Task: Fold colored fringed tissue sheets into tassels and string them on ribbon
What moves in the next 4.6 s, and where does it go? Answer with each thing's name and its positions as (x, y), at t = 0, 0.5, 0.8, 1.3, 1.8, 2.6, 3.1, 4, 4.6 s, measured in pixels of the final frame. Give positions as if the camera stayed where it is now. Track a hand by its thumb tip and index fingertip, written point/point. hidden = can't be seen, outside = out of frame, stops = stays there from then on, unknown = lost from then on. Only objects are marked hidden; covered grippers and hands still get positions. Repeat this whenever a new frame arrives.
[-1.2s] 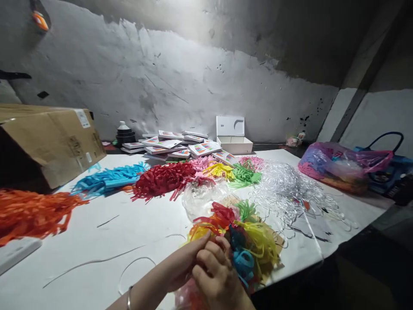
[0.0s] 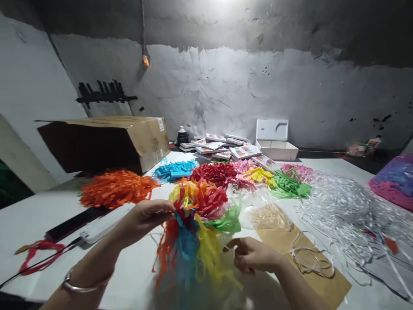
multicolored tissue tassel bunch: (197, 228) (185, 242) (188, 246) (195, 247) (203, 252) (200, 249) (204, 254) (160, 249) (177, 241)
thin white ribbon: (311, 260) (311, 260) (311, 260) (251, 258) (245, 261) (278, 258) (290, 252) (234, 210) (209, 207)
left hand: (174, 216)/(175, 217) (178, 214)/(185, 214) (183, 218)/(185, 224) (176, 232)/(184, 231) (194, 209)/(189, 218) outside/(207, 282) (67, 254)/(88, 243) (188, 206)/(181, 214) (193, 219)/(196, 215)
right hand: (230, 263)/(223, 252) (258, 238)/(264, 247) (235, 240)/(233, 231) (228, 225)/(229, 239) (228, 206)/(235, 216) (218, 238)/(222, 252) (224, 231)/(229, 248) (267, 213)/(272, 217) (212, 210)/(213, 218)

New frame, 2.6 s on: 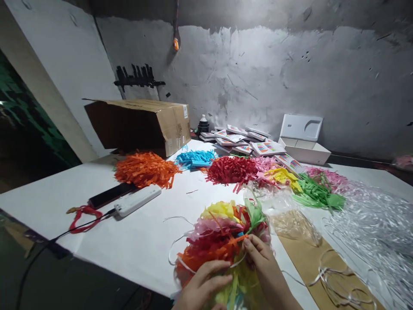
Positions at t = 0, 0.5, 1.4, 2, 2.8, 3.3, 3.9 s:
multicolored tissue tassel bunch: (223, 245) (232, 255) (186, 238) (202, 233) (226, 239) (229, 243) (238, 241)
thin white ribbon: (316, 280) (350, 282) (261, 209) (240, 203) (306, 221) stops
left hand: (221, 309)/(230, 282) (107, 226)/(123, 218) (214, 199)/(205, 206) (217, 213)/(221, 209) (232, 231)/(235, 191) (234, 233)/(236, 196) (244, 247)/(234, 195)
right hand: (243, 239)/(245, 253) (255, 236)/(257, 253) (295, 220)/(299, 225) (240, 208)/(238, 216) (230, 221)/(228, 211) (230, 219)/(229, 214) (239, 208)/(238, 214)

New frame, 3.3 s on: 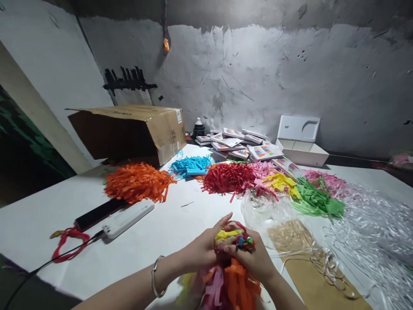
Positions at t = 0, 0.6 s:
multicolored tissue tassel bunch: (226, 271) (236, 270)
left hand: (232, 257)/(233, 212) (242, 280)/(231, 211)
right hand: (226, 244)/(226, 236) (236, 232)/(235, 236)

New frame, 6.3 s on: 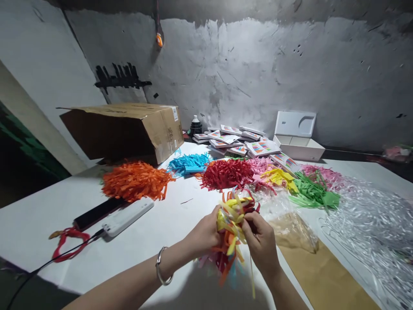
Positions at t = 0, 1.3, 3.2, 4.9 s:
multicolored tissue tassel bunch: (229, 231) (225, 255) (248, 226) (248, 226)
left hand: (229, 240)/(235, 214) (221, 220)/(241, 233) unknown
right hand: (243, 220)/(240, 227) (219, 236)/(222, 213) (408, 302)/(406, 301) outside

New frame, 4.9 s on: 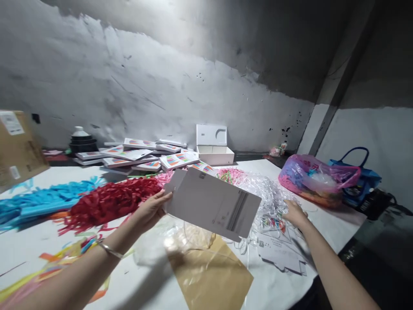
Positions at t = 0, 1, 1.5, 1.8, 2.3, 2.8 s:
flat tassel bunting packaging box: (213, 203) (265, 212) (175, 248) (130, 258) (148, 256) (146, 295)
left hand: (175, 194)/(176, 190) (217, 225)/(225, 221) (171, 229)/(186, 215) (133, 230)/(148, 214) (143, 234)/(155, 220) (118, 301)/(131, 292)
right hand: (283, 194)/(282, 192) (283, 232)/(285, 229) (227, 215)/(233, 194) (235, 192)/(233, 193) (239, 164)/(240, 164) (204, 247)/(207, 229)

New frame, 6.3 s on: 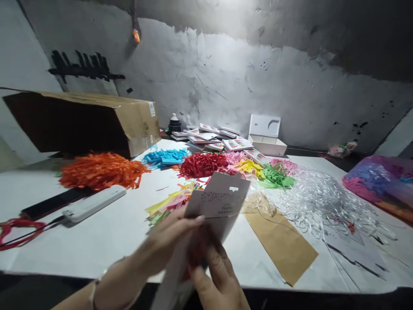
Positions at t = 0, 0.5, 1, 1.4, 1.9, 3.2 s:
flat tassel bunting packaging box: (203, 241) (193, 263) (203, 251) (218, 249) (214, 246) (212, 254)
left hand: (208, 244)/(218, 222) (182, 246)/(190, 248) unknown
right hand: (199, 273)/(204, 243) (229, 237)/(221, 227) (243, 247)/(238, 250) (245, 247)/(242, 262) (246, 234)/(249, 208) (230, 241)/(229, 252)

